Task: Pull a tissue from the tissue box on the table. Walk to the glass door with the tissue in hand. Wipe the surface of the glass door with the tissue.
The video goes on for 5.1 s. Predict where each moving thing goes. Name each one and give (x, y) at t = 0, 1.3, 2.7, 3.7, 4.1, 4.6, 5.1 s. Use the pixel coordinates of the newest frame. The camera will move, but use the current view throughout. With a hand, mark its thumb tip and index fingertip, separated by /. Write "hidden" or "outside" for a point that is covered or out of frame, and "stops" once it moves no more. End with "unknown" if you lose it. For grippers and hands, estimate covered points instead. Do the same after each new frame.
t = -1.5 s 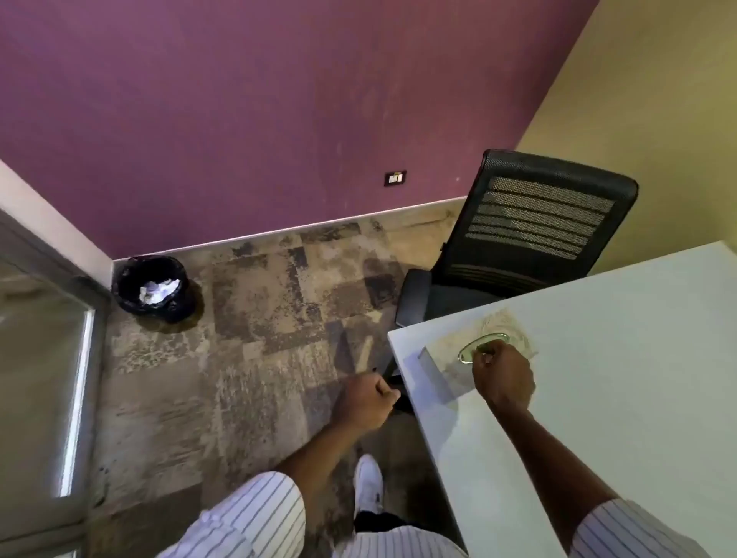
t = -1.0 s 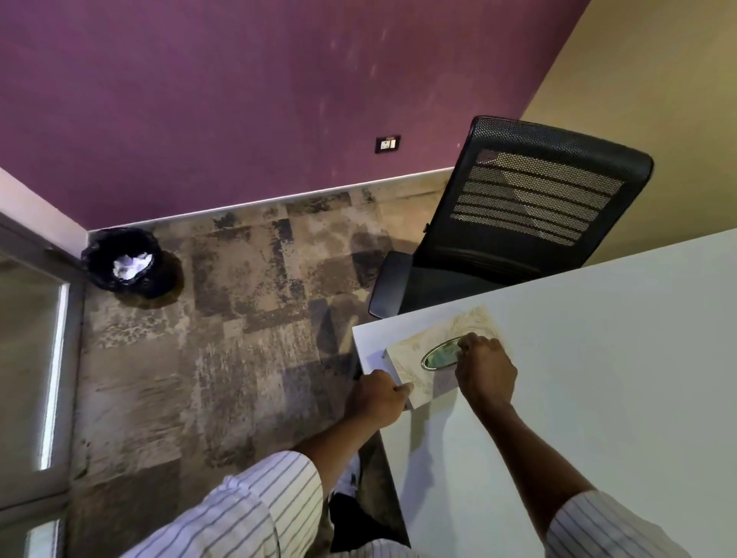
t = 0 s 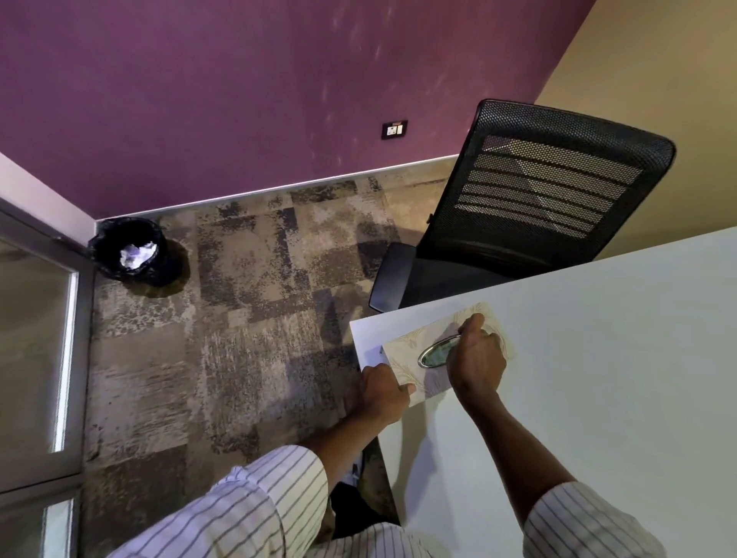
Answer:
white tissue: hidden (315, 334) outside outside hidden hidden hidden
left hand: (411, 383)/(390, 384) (263, 323)/(313, 321) outside outside unknown
right hand: (454, 349)/(470, 329) (355, 340)/(330, 328) outside outside unknown

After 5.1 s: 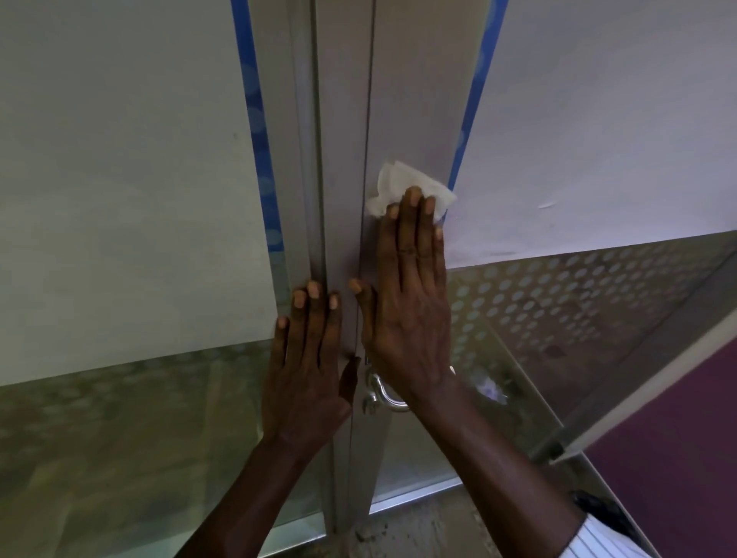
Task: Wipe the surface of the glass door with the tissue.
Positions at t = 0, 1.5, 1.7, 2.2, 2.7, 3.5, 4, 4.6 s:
white tissue: (410, 193) (405, 230) (416, 166) (422, 113) (407, 219) (418, 155) (410, 196) (406, 245)
right hand: (361, 268)/(401, 212) (388, 313)/(395, 238) (396, 260)/(412, 184) (416, 238)/(415, 143) (390, 306)/(399, 229) (403, 252)/(413, 176) (391, 280)/(402, 212) (385, 322)/(397, 254)

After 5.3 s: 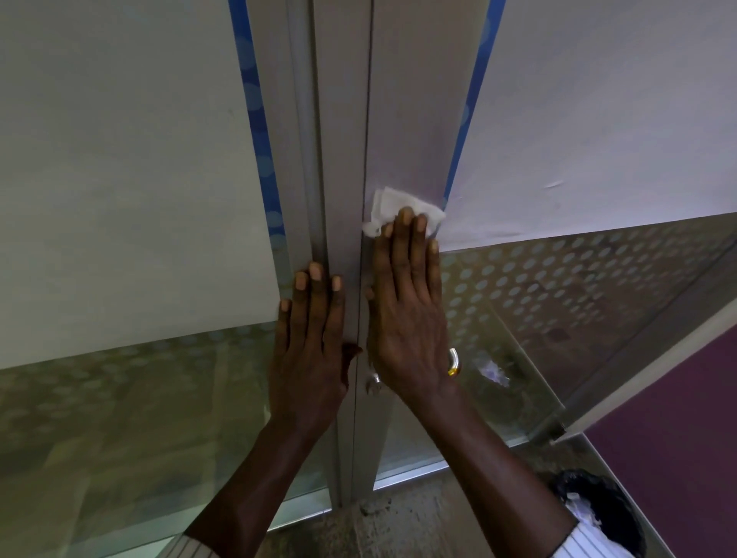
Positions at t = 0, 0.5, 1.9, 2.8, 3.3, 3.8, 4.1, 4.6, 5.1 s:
white tissue: (403, 213) (392, 291) (390, 290) (407, 149) (394, 272) (400, 233) (400, 260) (398, 270) (401, 279)
right hand: (384, 295)/(393, 226) (364, 352)/(386, 298) (363, 352)/(380, 297) (353, 255)/(398, 172) (357, 342)/(385, 281) (390, 316)/(394, 245) (398, 346)/(394, 272) (399, 306)/(401, 275) (418, 292)/(417, 282)

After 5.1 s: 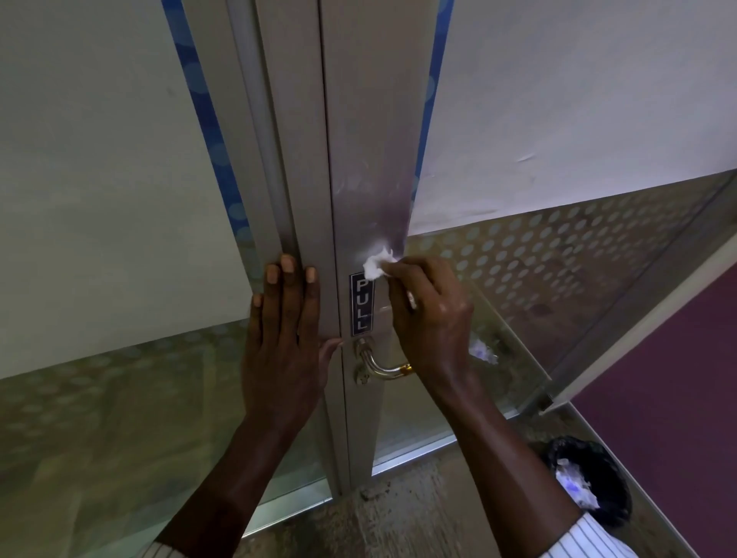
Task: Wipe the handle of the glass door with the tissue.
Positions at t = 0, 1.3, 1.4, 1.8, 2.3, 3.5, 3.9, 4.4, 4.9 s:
white tissue: (379, 265) (428, 349) (434, 345) (409, 361) (403, 362) (392, 371) (447, 342) (402, 363) (432, 351)
right hand: (397, 276)/(395, 266) (444, 378)/(425, 354) (455, 366)/(433, 346) (420, 377)/(403, 366) (429, 384)/(403, 358) (404, 384)/(393, 371) (448, 355)/(448, 341) (414, 424)/(388, 365) (398, 394)/(423, 350)

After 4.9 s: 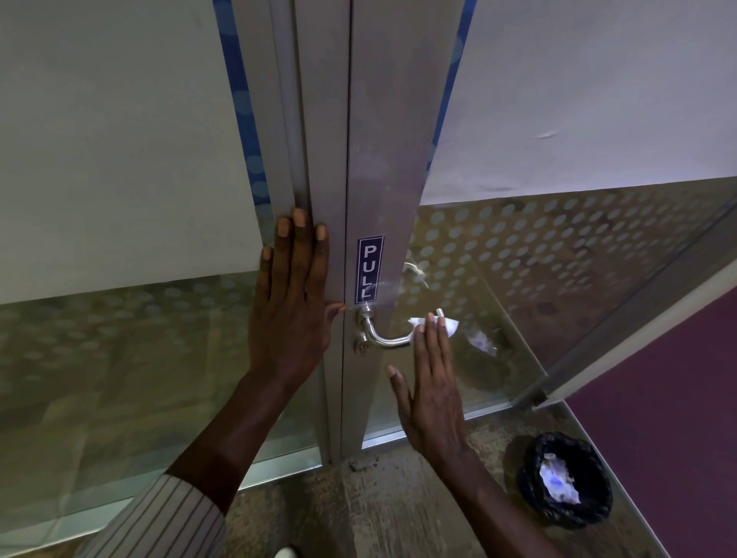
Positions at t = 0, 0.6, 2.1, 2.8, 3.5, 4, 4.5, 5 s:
white tissue: (433, 326) (429, 318) (443, 324) (385, 331) (435, 319) (378, 343) (387, 373) (432, 413)
left hand: (341, 299)/(308, 224) (343, 298)/(308, 223) (340, 297)/(306, 224) (344, 297)/(307, 222) (341, 299)/(308, 224) (341, 300)/(309, 224) (339, 296)/(307, 226) (404, 370)/(380, 327)
right hand: (395, 363)/(424, 324) (442, 306)/(430, 305) (438, 348)/(446, 322) (383, 371)/(359, 339) (448, 347)/(444, 308) (373, 361)/(377, 340) (390, 384)/(389, 364) (444, 413)/(435, 393)

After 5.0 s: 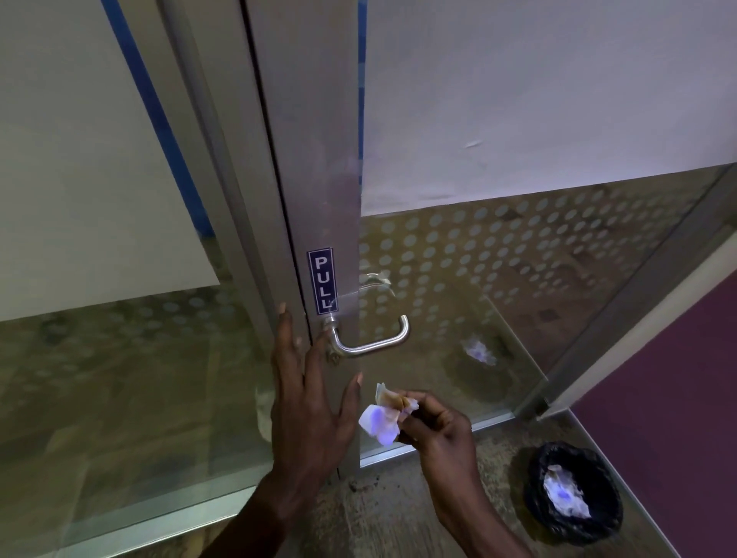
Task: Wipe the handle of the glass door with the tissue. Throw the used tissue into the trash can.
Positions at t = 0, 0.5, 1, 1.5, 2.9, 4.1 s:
white tissue: (386, 416) (464, 471) (498, 502) (528, 541) (665, 516) hidden
left hand: (355, 374)/(330, 333) (455, 443)/(460, 461) (482, 501)/(477, 492) (508, 532)/(507, 521) (606, 499)/(595, 497) (569, 478)/(563, 474)
right hand: (400, 417)/(387, 396) (489, 473)/(462, 456) (514, 509)/(523, 486) (535, 552)/(545, 535) (679, 526)/(677, 521) (627, 493)/(622, 497)

